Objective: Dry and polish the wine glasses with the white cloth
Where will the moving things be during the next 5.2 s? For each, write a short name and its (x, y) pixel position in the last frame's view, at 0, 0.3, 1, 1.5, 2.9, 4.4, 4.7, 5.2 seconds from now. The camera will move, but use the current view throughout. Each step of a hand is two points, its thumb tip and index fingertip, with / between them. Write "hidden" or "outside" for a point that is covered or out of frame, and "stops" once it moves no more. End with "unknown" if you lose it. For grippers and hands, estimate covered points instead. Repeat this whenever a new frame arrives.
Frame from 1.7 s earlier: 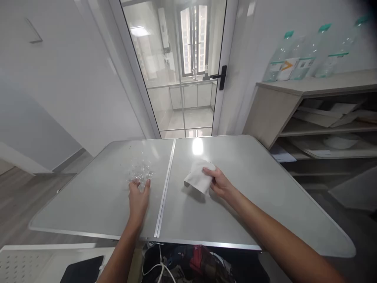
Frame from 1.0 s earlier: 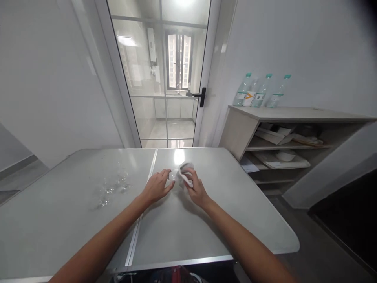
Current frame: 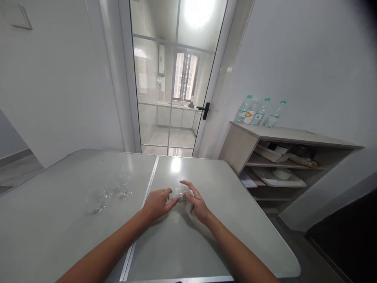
white cloth: (186, 197) (185, 200) (181, 198) (185, 197) (184, 200) (194, 185) (186, 196) (176, 188)
clear wine glass: (178, 195) (178, 195) (176, 196) (180, 194) (176, 196) (177, 186) (178, 191) (179, 197)
left hand: (179, 198)/(172, 199) (179, 204)/(175, 191) (178, 204)/(173, 199) (178, 198)/(171, 207) (175, 202)/(172, 190) (174, 196)/(176, 190) (178, 195)/(176, 203) (175, 205)/(173, 205)
right hand: (187, 192)/(182, 183) (188, 189)/(184, 181) (182, 197)/(177, 187) (185, 195)/(180, 192) (187, 190)/(183, 181) (202, 178)/(199, 176) (193, 185)/(183, 181) (179, 204)/(176, 185)

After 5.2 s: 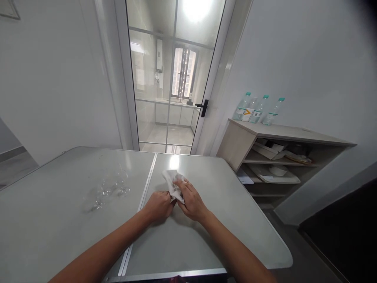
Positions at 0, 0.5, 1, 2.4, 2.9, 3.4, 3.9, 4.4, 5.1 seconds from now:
white cloth: (174, 185) (183, 192) (185, 184) (177, 197) (176, 198) (175, 211) (173, 214) (176, 220) (174, 220)
clear wine glass: (177, 194) (182, 199) (171, 180) (173, 185) (173, 187) (170, 191) (171, 194) stops
left hand: (173, 201)/(171, 201) (176, 205)/(175, 202) (170, 186)/(166, 195) (174, 189)/(171, 201) (174, 195)/(174, 204) (170, 186)/(169, 180) (170, 188)/(170, 180) (168, 186)/(172, 181) (170, 188)/(171, 184)
right hand: (177, 200)/(174, 182) (190, 184)/(188, 186) (183, 191)/(178, 184) (183, 188)/(174, 190) (173, 198)/(174, 193) (175, 196)/(171, 199) (176, 205)/(171, 206) (178, 203)/(174, 212) (174, 203)/(173, 210)

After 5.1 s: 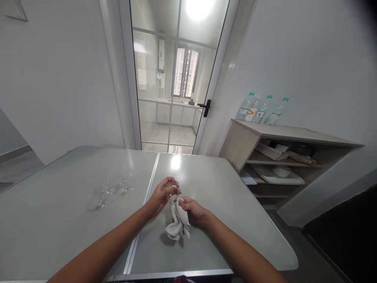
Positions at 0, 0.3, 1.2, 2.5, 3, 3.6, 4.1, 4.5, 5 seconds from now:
white cloth: (178, 219) (171, 212) (171, 205) (178, 197) (192, 186) (182, 185) (178, 188) (178, 185) (189, 181)
clear wine glass: (173, 195) (170, 194) (166, 199) (173, 190) (183, 197) (178, 192) (180, 192) (179, 191) (176, 185)
left hand: (174, 187)/(175, 183) (175, 190)/(174, 184) (168, 186)/(168, 181) (168, 183)/(167, 178) (187, 210)/(186, 198) (182, 191)/(179, 192) (183, 198)/(178, 194) (170, 180)/(181, 190) (170, 180)/(175, 187)
right hand: (178, 202)/(177, 209) (174, 203)/(174, 207) (176, 212)/(168, 204) (187, 188)/(185, 190) (201, 180)/(199, 181) (186, 187)/(180, 188) (177, 203)/(173, 186) (178, 203)/(175, 185) (199, 183)/(188, 180)

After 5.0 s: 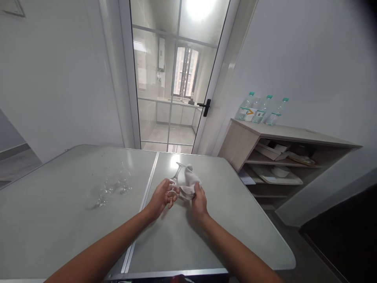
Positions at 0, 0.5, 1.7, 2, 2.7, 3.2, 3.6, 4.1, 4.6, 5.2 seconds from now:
white cloth: (187, 180) (185, 182) (188, 186) (188, 185) (188, 185) (195, 174) (186, 183) (187, 186) (188, 189) (186, 189)
clear wine glass: (174, 185) (177, 191) (179, 198) (180, 200) (181, 199) (181, 193) (179, 191) (180, 194) stops
left hand: (169, 179)/(173, 186) (173, 182)/(178, 189) (182, 193)/(181, 199) (184, 196)/(183, 198) (179, 189)/(184, 201) (181, 199)/(177, 192) (179, 195)/(173, 189) (178, 197)/(176, 187) (179, 198)/(179, 188) (179, 199)/(179, 189)
right hand: (198, 182)/(187, 179) (196, 181)/(185, 178) (188, 185)/(187, 183) unknown

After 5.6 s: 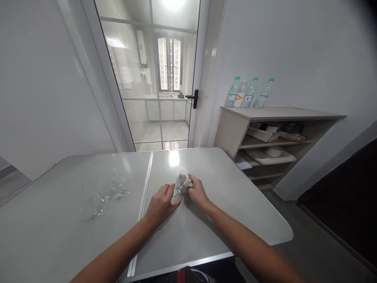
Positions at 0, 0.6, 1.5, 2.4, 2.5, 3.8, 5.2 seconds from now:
white cloth: (182, 183) (184, 187) (184, 184) (179, 206) (179, 206) (202, 180) (175, 205)
clear wine glass: (177, 193) (178, 195) (172, 188) (170, 187) (170, 187) (206, 165) (207, 165)
clear wine glass: (122, 189) (122, 189) (122, 189) (122, 189) (122, 189) (122, 189) (174, 201)
left hand: (178, 196)/(177, 186) (178, 196)/(176, 187) (173, 189)/(166, 180) (172, 189)/(164, 175) (172, 189)/(165, 176) (147, 175)/(147, 169) (184, 226)/(187, 230)
right hand: (190, 189)/(186, 185) (190, 189)/(187, 187) (193, 189)/(183, 182) (187, 210)/(167, 201) (187, 211)/(167, 201) (204, 180)/(204, 178) (171, 211)/(167, 208)

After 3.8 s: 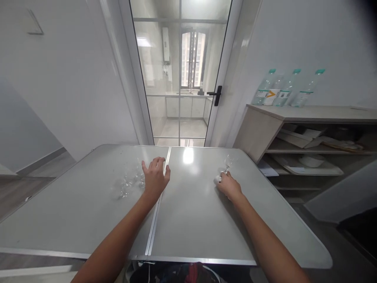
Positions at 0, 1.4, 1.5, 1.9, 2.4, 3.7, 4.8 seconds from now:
white cloth: (219, 180) (192, 200) (198, 200) (194, 203) (200, 184) (198, 197) (205, 179)
clear wine glass: (142, 177) (190, 196) (198, 184) (195, 183) (183, 188) (185, 180) (182, 178)
left hand: (166, 168)/(167, 162) (200, 222)/(202, 226) (196, 206)/(203, 204) (194, 185)/(194, 180) (187, 177)/(188, 180) (188, 186)/(186, 181) (185, 183)/(184, 173)
right hand: (221, 181)/(221, 178) (188, 205)/(184, 201) (192, 194)/(188, 190) (189, 196)/(187, 195) (201, 182)/(205, 179) (195, 189)/(201, 190) (215, 171)/(214, 171)

